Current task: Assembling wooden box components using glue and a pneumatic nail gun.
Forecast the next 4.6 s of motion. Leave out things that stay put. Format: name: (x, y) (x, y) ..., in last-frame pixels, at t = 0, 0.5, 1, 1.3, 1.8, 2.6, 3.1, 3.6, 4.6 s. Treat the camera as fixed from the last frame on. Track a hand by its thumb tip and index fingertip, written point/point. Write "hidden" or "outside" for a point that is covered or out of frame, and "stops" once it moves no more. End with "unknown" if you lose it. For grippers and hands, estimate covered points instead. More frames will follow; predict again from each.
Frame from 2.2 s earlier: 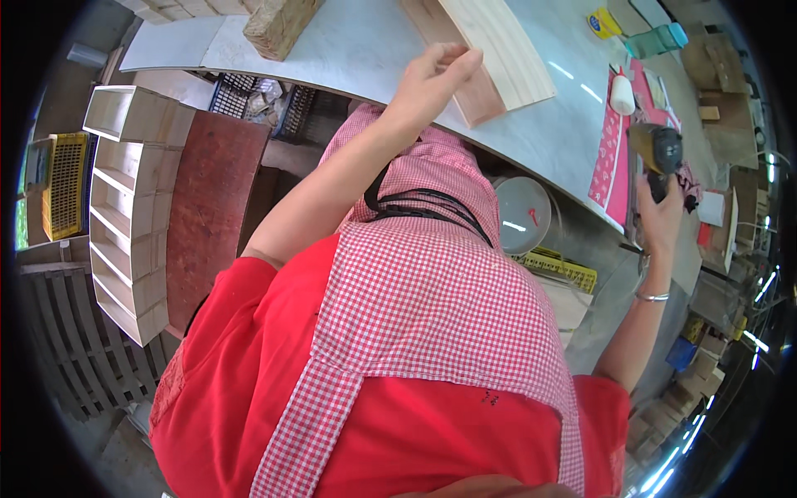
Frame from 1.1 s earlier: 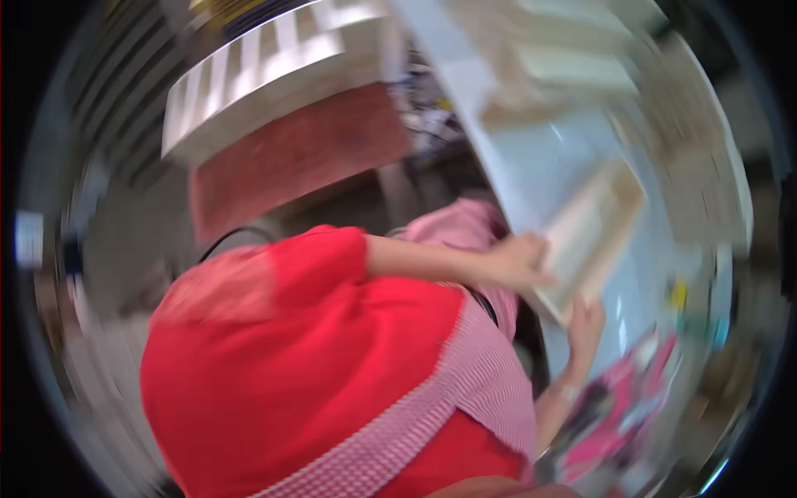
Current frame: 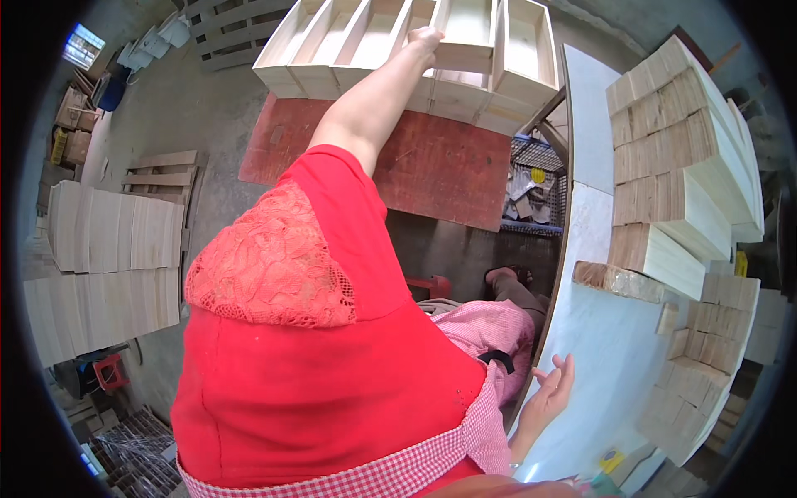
left hand: (441, 38)/(443, 35) (440, 52)/(441, 47) (443, 45)/(438, 46) (426, 68)/(426, 76) (434, 240)/(434, 245) (444, 259)/(437, 264) (418, 243)/(410, 246) (428, 264)/(425, 268) (469, 281)/(456, 288)
right hand: (558, 371)/(569, 355) (549, 360)/(556, 346) (530, 364)/(536, 350) (524, 393)/(529, 381) (516, 431)/(518, 425) (512, 433)/(512, 427) (532, 428)/(531, 423) stops

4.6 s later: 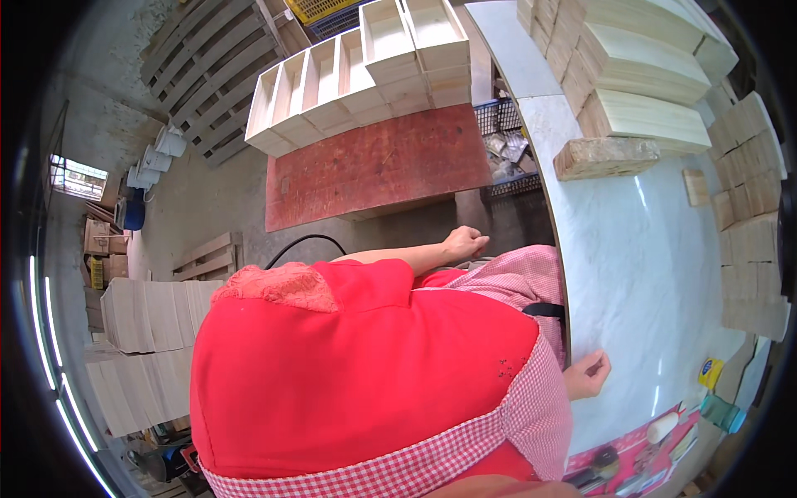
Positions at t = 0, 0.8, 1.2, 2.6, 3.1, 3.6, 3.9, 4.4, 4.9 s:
small flat wooden piece: (696, 188) (696, 188) (696, 188) (722, 195) hidden hidden hidden hidden hidden
stack of small wooden panels: (725, 209) (725, 209) (725, 209) (725, 209) (722, 212) (713, 220) (658, 293) (652, 318) (642, 322)
left hand: (487, 238)/(480, 250) (604, 343)/(612, 342) (630, 281)/(644, 274) (720, 216)/(710, 175) (734, 200)/(724, 200) (710, 214)/(708, 208) (654, 295)/(657, 284) (630, 321)/(653, 297) (620, 324)/(651, 296)
right hand: (602, 351)/(601, 352) (585, 356)/(583, 357) (591, 349)/(588, 349) (583, 346)/(585, 345) (576, 352)/(581, 350) (579, 347)/(581, 345) (651, 345)/(653, 339) (641, 329)/(652, 327) (625, 330)/(636, 327)

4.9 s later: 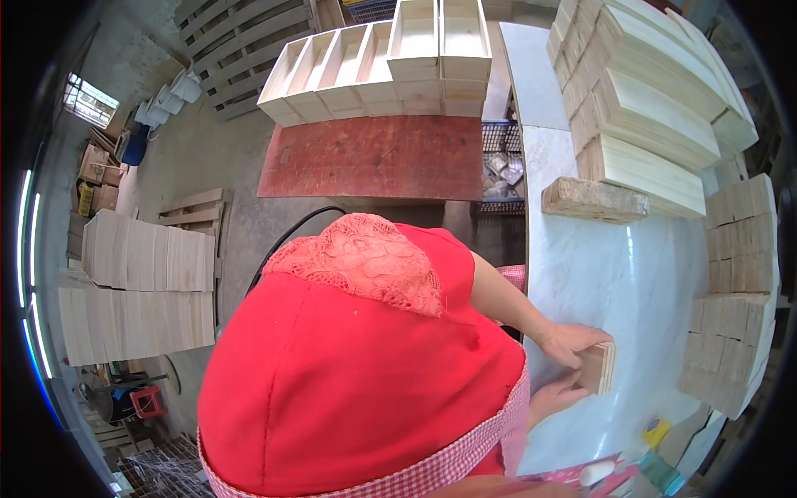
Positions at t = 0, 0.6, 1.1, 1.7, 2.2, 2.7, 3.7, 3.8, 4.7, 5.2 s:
stack of small wooden panels: (598, 369) (592, 371) (593, 372) (591, 371) (594, 376) (588, 364) (610, 379) (613, 380) (597, 373) (595, 375)
left hand: (576, 365)/(612, 346) (569, 367)/(604, 344) (570, 368)/(604, 345) (567, 368)/(605, 343) (570, 372)/(605, 348) (567, 361)/(594, 341) (589, 361)/(609, 354) (590, 361)/(611, 354) (742, 280)/(733, 285) (763, 295)/(757, 290)
right hand: (580, 372)/(592, 372) (575, 374)/(586, 375) (576, 376)/(587, 377) (573, 372)/(587, 376) (576, 376)/(588, 378) (568, 373)/(580, 373) (587, 388)/(613, 393) (591, 393)/(622, 402) (574, 380)/(587, 383) (574, 380)/(583, 385)

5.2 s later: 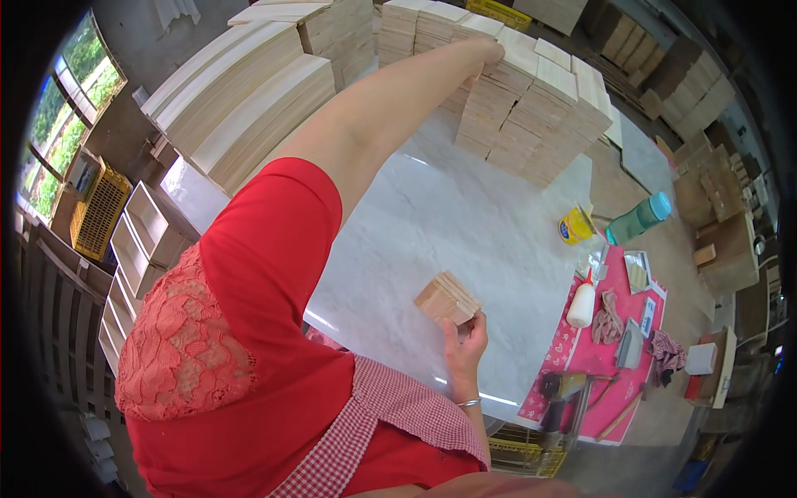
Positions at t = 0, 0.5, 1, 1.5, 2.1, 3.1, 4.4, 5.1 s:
white glue bottle with red nozzle: (582, 304) (582, 304) (582, 304) (582, 304) (582, 304) (582, 304) (600, 295) (494, 288)
stack of small wooden panels: (447, 301) (446, 302) (448, 301) (456, 294) (449, 291) (449, 286) (444, 283) (449, 288)
stack of small wooden panels: (513, 61) (513, 59) (513, 58) (489, 144) (452, 255) (454, 265) hidden hidden
left hand: (506, 56)/(498, 62) (509, 51)/(491, 56) (509, 49)/(489, 57) (481, 41)/(478, 47) (429, 267)/(445, 240) (436, 313)/(434, 238) (434, 314)/(429, 254) (439, 317)/(439, 255)
right hand: (444, 321)/(463, 309) (443, 320)/(462, 308) (446, 320)/(465, 307) (452, 316)/(470, 304) (448, 311)/(465, 297) (432, 304)/(470, 264) (599, 297)/(607, 305) (484, 297)/(522, 275)

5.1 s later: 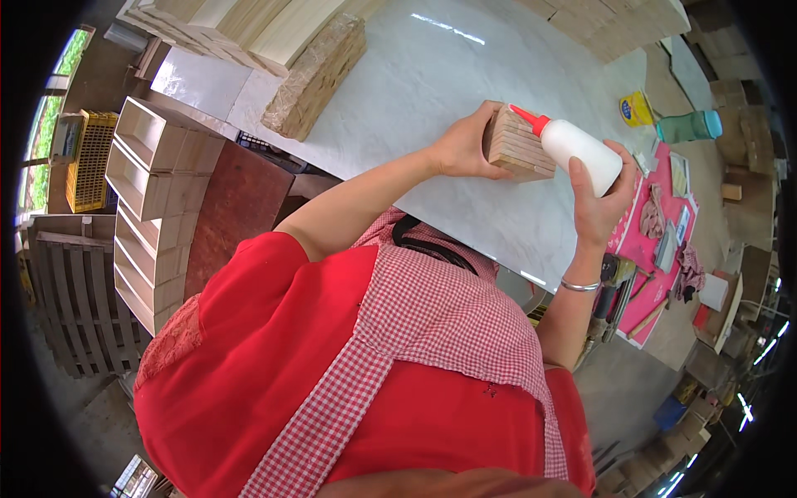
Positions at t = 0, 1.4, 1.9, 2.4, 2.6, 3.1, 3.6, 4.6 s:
white glue bottle with red nozzle: (577, 152) (613, 179) (576, 161) (617, 184) (605, 179) (598, 175) (592, 176) (585, 174)
right hand: (573, 159)/(608, 144) (606, 179)/(639, 171) (573, 169)/(609, 154) (610, 185)/(642, 176) (602, 183)/(635, 174) (593, 181)/(625, 166) (591, 180)/(624, 167) (584, 181)/(616, 164)

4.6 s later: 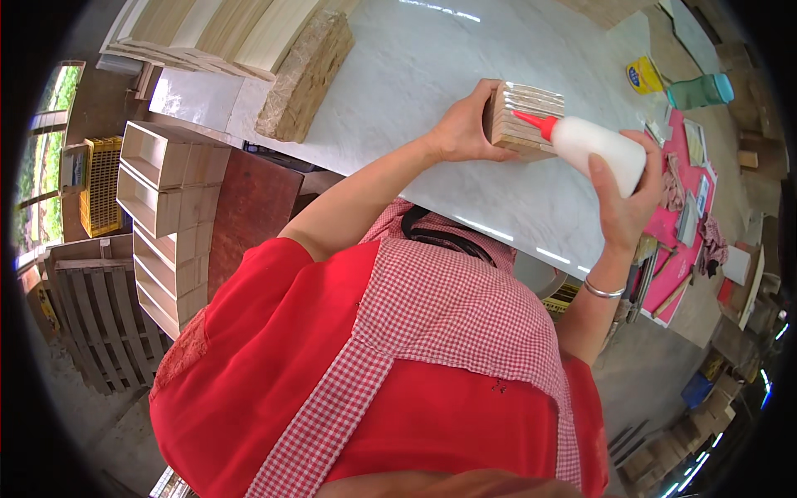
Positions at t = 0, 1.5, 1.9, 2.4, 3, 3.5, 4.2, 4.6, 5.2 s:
white glue bottle with red nozzle: (594, 149) (630, 181) (591, 160) (626, 182) (622, 183) (590, 172) (648, 194) (659, 156) (658, 162)
stack of small wooden panels: (524, 123) (525, 122) (524, 120) (524, 122) (525, 121) (525, 121) (527, 119) (514, 124) (613, 98)
right hand: (594, 156)/(627, 136) (628, 183)/(657, 168) (590, 167)/(621, 145) (624, 184)/(655, 168) (622, 186)/(650, 168) (590, 178)/(622, 155) (645, 196)/(670, 189) (651, 157)/(662, 176) (591, 130)/(618, 101)

